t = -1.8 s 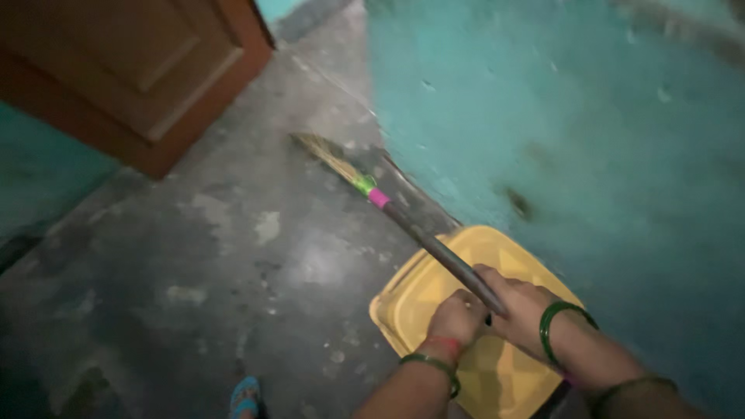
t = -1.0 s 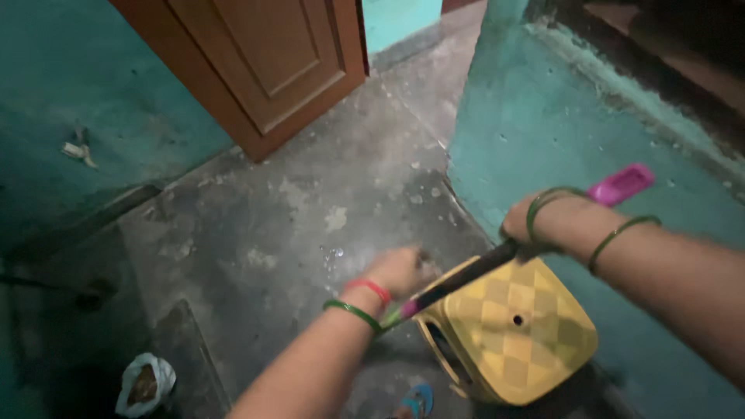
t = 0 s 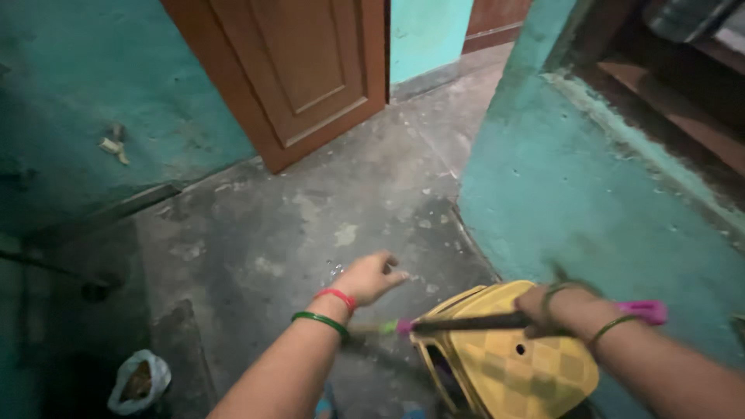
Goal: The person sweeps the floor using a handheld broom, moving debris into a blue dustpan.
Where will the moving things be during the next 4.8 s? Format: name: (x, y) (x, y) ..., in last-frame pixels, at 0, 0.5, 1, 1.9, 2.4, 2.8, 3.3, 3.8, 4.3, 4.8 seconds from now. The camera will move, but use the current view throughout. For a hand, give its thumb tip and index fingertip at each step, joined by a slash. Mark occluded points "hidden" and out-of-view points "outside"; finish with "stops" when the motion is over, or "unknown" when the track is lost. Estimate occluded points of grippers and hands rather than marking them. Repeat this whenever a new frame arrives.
grass broom with black and pink handle: (454, 325) (427, 265) (373, 285) (347, 177) (296, 140) (276, 176) (260, 167) (262, 153) (207, 189) (252, 150)
left hand: (404, 277)/(391, 263) (351, 259)/(343, 247) (264, 270)/(260, 256) (272, 192)/(269, 187) (276, 141)/(272, 139) (255, 140)/(253, 138) (241, 141)/(238, 141) (234, 142)/(233, 146) (232, 145)/(229, 148) (238, 143)/(237, 146)
right hand: (527, 340)/(520, 320) (492, 296)/(492, 275) (421, 308)/(434, 293) (395, 183)/(400, 171) (339, 135)/(335, 126) (290, 170)/(289, 166) (287, 156)/(289, 155) (306, 133)/(306, 129) (256, 164)/(256, 164) (280, 131)/(280, 133)

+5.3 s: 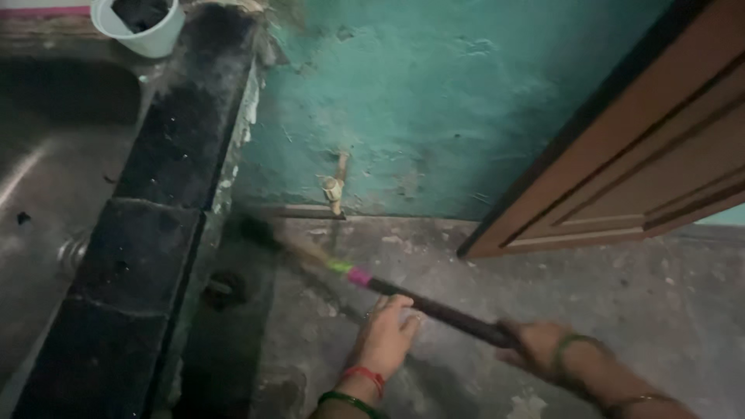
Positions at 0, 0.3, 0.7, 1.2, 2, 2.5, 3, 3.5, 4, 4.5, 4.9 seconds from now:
grass broom with black and pink handle: (413, 300) (329, 299) (391, 299) (332, 274) (334, 261) (487, 300) (439, 318) outside (578, 375) (552, 313) (497, 350)
left hand: (419, 317)/(409, 302) (393, 303)/(384, 295) (390, 285)/(382, 281) (369, 287)/(363, 287) (354, 268)/(355, 274) (476, 277)/(464, 283) (447, 291)/(437, 290) (372, 323)/(364, 320) (452, 337)/(442, 331) (545, 283)/(533, 278) (433, 267)/(431, 262)
right hand: (502, 357)/(498, 327) (397, 331)/(402, 314) (438, 345)/(440, 322) (392, 325)/(397, 310) (383, 307)/(396, 311) (556, 365)/(565, 360) (461, 363)/(470, 351) outside outside (597, 376)/(609, 360) outside

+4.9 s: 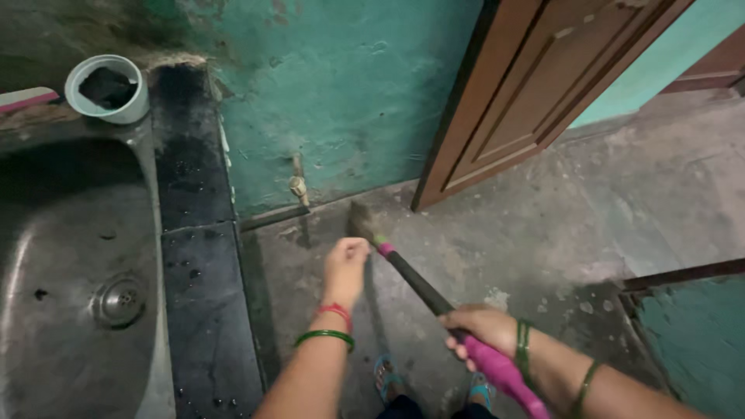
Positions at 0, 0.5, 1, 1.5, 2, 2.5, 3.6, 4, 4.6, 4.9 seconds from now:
grass broom with black and pink handle: (413, 279) (415, 292) (424, 285) (412, 265) (458, 260) (427, 297) (518, 393) outside (456, 261) (468, 203)
brown wooden panelled door: (536, 76) (536, 76) (536, 76) (536, 76) (536, 76) (536, 76) (536, 76) (536, 76) (536, 76) outside
left hand: (365, 245)/(364, 244) (381, 254)/(383, 255) (380, 257)/(380, 257) (394, 275)/(391, 276) (409, 270)/(406, 270) (408, 300)/(406, 299) (419, 405)/(411, 404) (448, 394)/(436, 391) (390, 236)/(383, 228) (405, 136)/(388, 113)
right hand: (443, 321)/(444, 328) (425, 319)/(424, 333) (430, 314)/(433, 327) (438, 305)/(440, 297) (480, 301)/(480, 308) (442, 337)/(446, 325) outside outside (465, 286)/(466, 291) (458, 197)/(465, 201)

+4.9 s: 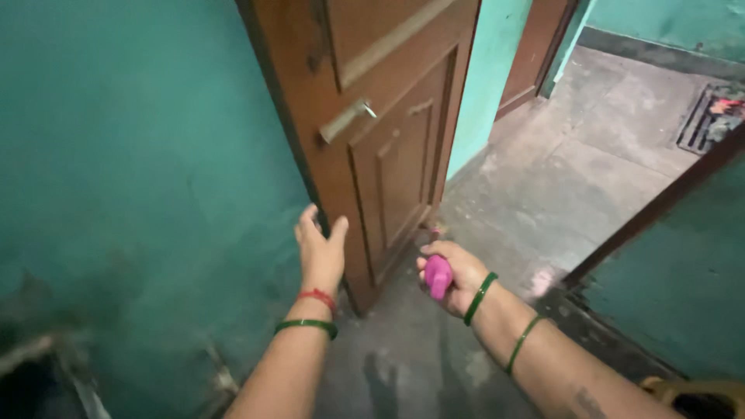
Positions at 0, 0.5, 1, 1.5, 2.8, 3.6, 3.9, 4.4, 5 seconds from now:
grass broom with black and pink handle: (436, 244) (450, 230) (480, 272) (525, 347) (523, 353) (470, 301) (467, 279) (478, 296) (469, 306)
brown wooden panelled door: (372, 105) (353, 85) (384, 104) (505, 159) (602, 158) stops
left hand: (345, 219)/(316, 205) (337, 163)/(303, 147) (367, 177)/(337, 153) (479, 320)/(472, 334) (453, 386)/(444, 384) (428, 323)/(423, 323) (433, 282)/(429, 281) (422, 328)/(418, 326) (427, 317)/(425, 318)
right hand: (425, 246)/(432, 243) (442, 238)/(441, 244) (475, 282)/(474, 286) (533, 312)/(519, 339) (546, 418)/(555, 386) (473, 338)/(481, 346) (472, 317)/(473, 328) (483, 327)/(482, 342) (471, 343)/(471, 349)

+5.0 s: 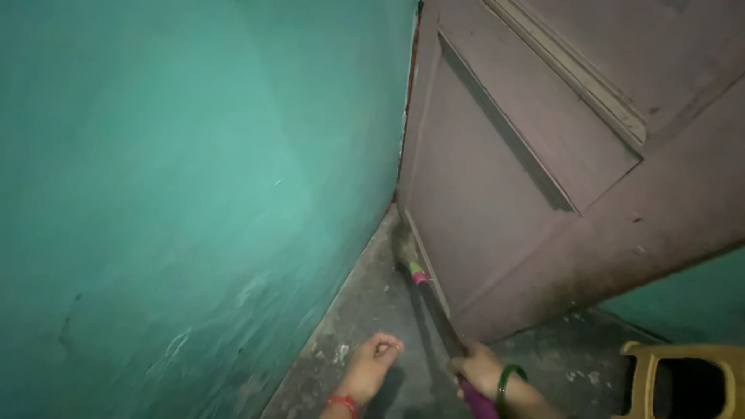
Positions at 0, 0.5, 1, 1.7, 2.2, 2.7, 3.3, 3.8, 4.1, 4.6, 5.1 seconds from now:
grass broom with black and pink handle: (439, 317) (465, 312) (522, 287) (512, 285) (502, 289) (474, 307) (393, 299) (345, 296) (382, 305) (488, 320) (493, 327)
brown wooden panelled door: (559, 145) (559, 145) (510, 93) (522, 73) (538, 64) (499, 73) (429, 52) (322, 90) (266, 104) (200, 128) (200, 128)
left hand: (400, 345)/(397, 345) (427, 329)/(424, 332) (524, 315)/(499, 294) (581, 274)/(552, 249) (567, 271)/(544, 250) (558, 267)/(535, 250) (467, 268)/(444, 253) (389, 273)/(367, 264) (410, 303)/(395, 286) (440, 343)/(429, 330) (413, 347)/(404, 341)
right hand: (452, 358)/(453, 363) (496, 365)/(489, 350) (624, 299)/(573, 275) (649, 246)/(584, 164) (625, 256)/(572, 163) (614, 244)/(552, 164) (520, 238)/(468, 161) (415, 236)/(349, 184) (435, 299)/(409, 268) (543, 317)/(545, 302) (564, 346)/(558, 333)

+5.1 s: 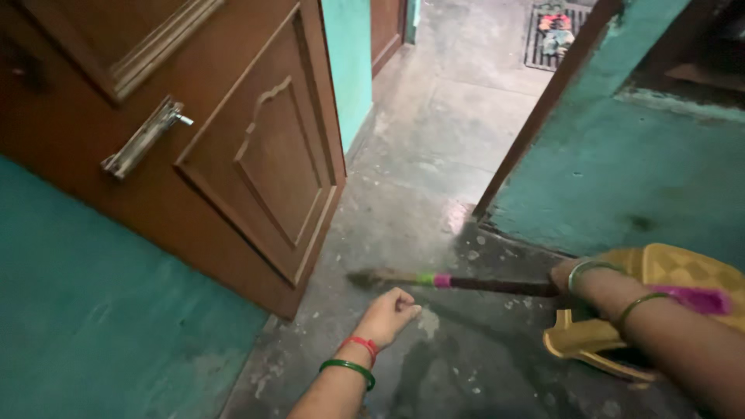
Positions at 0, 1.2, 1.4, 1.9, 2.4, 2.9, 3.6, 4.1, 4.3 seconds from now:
grass broom with black and pink handle: (495, 285) (416, 274) (365, 273) (392, 248) (448, 287) (431, 268) (430, 260) (476, 251) (485, 236)
left hand: (419, 307)/(411, 303) (352, 263)/(362, 263) (343, 263)/(354, 268) (355, 274)/(358, 288) (381, 283)/(381, 294) (399, 282)/(400, 288) (383, 280)/(384, 288) (415, 267)/(416, 273) (433, 256)/(431, 264)
right hand: (562, 298)/(557, 286) (373, 250)/(371, 252) (360, 254)/(355, 253) (374, 267)/(374, 271) (423, 288)/(425, 288) (412, 287)/(411, 291) (418, 279)/(421, 288) (463, 262)/(464, 263) (468, 260)/(467, 264)

